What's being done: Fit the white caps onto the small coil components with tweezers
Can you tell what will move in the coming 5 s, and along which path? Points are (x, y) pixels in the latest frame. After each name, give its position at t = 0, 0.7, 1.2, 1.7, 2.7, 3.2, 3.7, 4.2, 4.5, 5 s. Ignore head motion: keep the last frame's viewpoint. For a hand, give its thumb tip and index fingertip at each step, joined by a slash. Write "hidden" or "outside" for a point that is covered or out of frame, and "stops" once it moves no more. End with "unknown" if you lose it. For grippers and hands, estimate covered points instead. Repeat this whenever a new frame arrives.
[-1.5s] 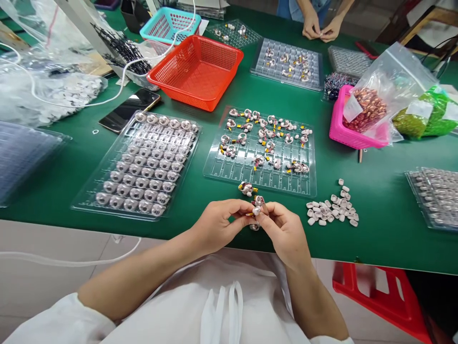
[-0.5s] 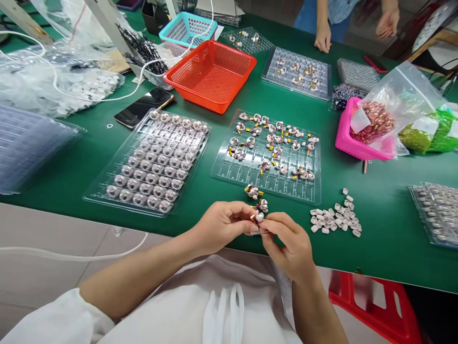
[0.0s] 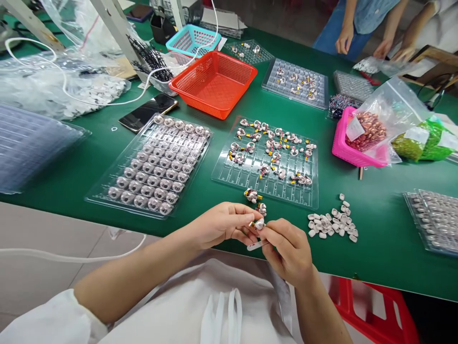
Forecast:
metal tweezers: (255, 246) (312, 242) (307, 257) (303, 256) (304, 256) (303, 250) (306, 247) (296, 230) (291, 227) (290, 229)
left hand: (259, 217)/(262, 221) (260, 224)/(258, 220) (263, 221)/(265, 215) (259, 221)/(263, 215) (261, 219)/(263, 215) (260, 220)/(263, 215) (259, 220)/(262, 215) (260, 220)/(264, 216) (262, 222)/(265, 216) (266, 224)/(265, 220)
right hand: (267, 239)/(254, 234) (299, 234)/(290, 221) (297, 255)/(297, 244) (292, 252)/(291, 242) (291, 251)/(290, 243) (292, 247)/(292, 238) (294, 244)/(293, 236) (292, 226)/(287, 222) (291, 223)/(284, 220) (293, 227)/(285, 225)

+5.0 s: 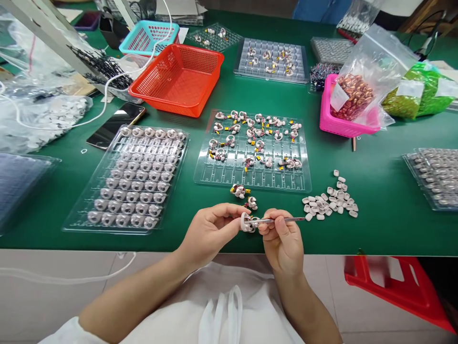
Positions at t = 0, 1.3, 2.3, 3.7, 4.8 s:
metal tweezers: (278, 220) (270, 225) (279, 224) (268, 219) (273, 219)
white C-shaped coil component: (246, 223) (247, 225) (256, 236) (247, 233) (247, 225)
left hand: (250, 220)/(250, 215) (253, 224)/(258, 216) (255, 234)/(268, 229) (250, 227)/(258, 225) (246, 223)/(255, 218)
right hand: (279, 217)/(273, 216) (249, 229)/(255, 227) (256, 235)/(265, 234) (249, 232)/(251, 233) (252, 226)/(253, 229)

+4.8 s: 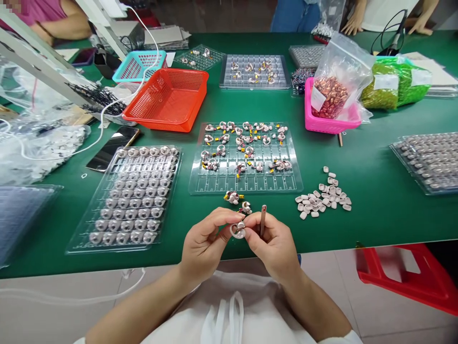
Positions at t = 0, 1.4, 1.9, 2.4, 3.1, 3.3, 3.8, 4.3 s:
metal tweezers: (263, 221) (267, 220) (261, 226) (267, 220) (298, 227) (284, 235) (280, 234) (278, 225)
white C-shaped coil component: (238, 229) (247, 234) (240, 237) (247, 234) (231, 229) (231, 227) (231, 228) (233, 233)
left hand: (236, 227)/(243, 221) (240, 237)/(248, 227) (239, 236)/(246, 229) (243, 233)/(250, 226) (238, 226)/(236, 224) (236, 224)/(236, 223) (234, 223)/(234, 222) (238, 232)/(238, 229)
right hand: (243, 230)/(244, 233) (248, 231)/(252, 230) (247, 237)/(247, 234) (250, 227)/(252, 230) (305, 226)/(278, 219) (288, 238)/(273, 231) (279, 234)/(269, 229) (277, 222)/(266, 225)

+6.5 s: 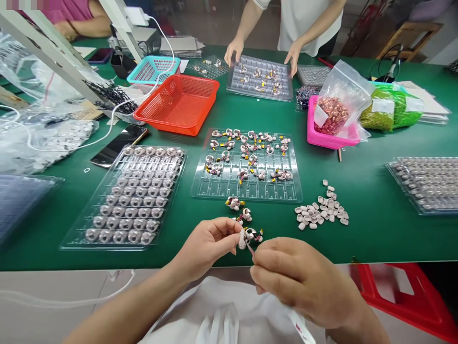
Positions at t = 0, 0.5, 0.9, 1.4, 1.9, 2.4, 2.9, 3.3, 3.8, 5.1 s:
metal tweezers: (253, 253) (294, 257) (291, 252) (286, 239) (291, 265) (291, 264) (248, 247) (299, 259) (269, 243) (289, 246)
white C-shaped coil component: (243, 238) (238, 236) (237, 237) (237, 236) (239, 233) (237, 233) (238, 230) (242, 233) (248, 245) (257, 259)
left hand: (247, 237)/(244, 239) (242, 231)/(240, 234) (242, 231)/(240, 235) (241, 230)/(239, 233) (243, 230)/(240, 233) (240, 228)/(239, 232) (240, 227)/(239, 231) (242, 230)/(242, 233) (247, 240)/(252, 242) (239, 267)/(254, 273)
right hand: (262, 284)/(245, 286) (287, 259)/(280, 251) (284, 255)/(277, 249) (283, 238)/(274, 236) (278, 264)/(270, 252) (279, 264)/(271, 251) (261, 288)/(240, 277) (287, 256)/(270, 254) (252, 243)/(251, 243) (272, 247)/(266, 246)

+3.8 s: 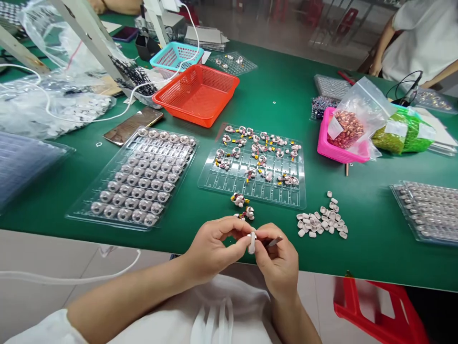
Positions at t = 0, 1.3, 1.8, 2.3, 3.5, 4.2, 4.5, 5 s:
metal tweezers: (272, 244) (292, 250) (356, 251) (304, 222) (271, 234) (275, 235) (274, 232) (271, 226)
white C-shaped coil component: (252, 243) (261, 257) hidden hidden (242, 230) (244, 233) (245, 234) (248, 235)
left hand: (252, 237)/(257, 240) (247, 261)/(261, 269) unknown
right hand: (255, 241)/(254, 241) (274, 248)/(268, 246) (336, 240)/(340, 233) (297, 215)/(299, 214) (250, 236)/(250, 229) (250, 235)/(253, 229) (249, 235)/(251, 229) (249, 234)/(248, 224)

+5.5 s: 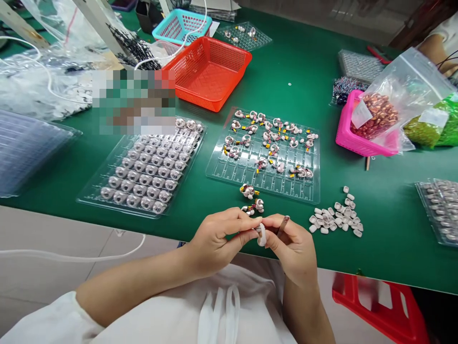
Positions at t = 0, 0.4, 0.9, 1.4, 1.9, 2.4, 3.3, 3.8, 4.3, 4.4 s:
metal tweezers: (283, 226) (276, 233) (280, 230) (283, 226) (293, 237) (273, 236) (265, 240) (300, 223) (286, 208) (293, 206)
white C-shaped coil component: (261, 235) (255, 237) (255, 245) (274, 242) (270, 246) (259, 236) hidden hidden hidden hidden
white coil component with yellow tab: (255, 206) (255, 206) (255, 206) (255, 206) (255, 206) (255, 206) (255, 206) (255, 206) (271, 204) (275, 205)
left hand: (255, 231)/(272, 224) (250, 234)/(265, 228) (259, 242)/(254, 222) (279, 270)/(282, 217) (269, 262)/(279, 221) (266, 263)/(264, 236) (181, 133)/(188, 137) (209, 181)/(222, 176) (252, 211)/(262, 201) (252, 211)/(263, 202)
right hand: (261, 231)/(256, 224) (258, 232)/(253, 230) (252, 246)/(243, 237) (264, 241)/(256, 237) (267, 246)/(259, 245) (256, 235)/(252, 230) (251, 233)/(245, 223) (288, 215)/(283, 211) (275, 205)/(274, 202) (280, 206)/(278, 204)

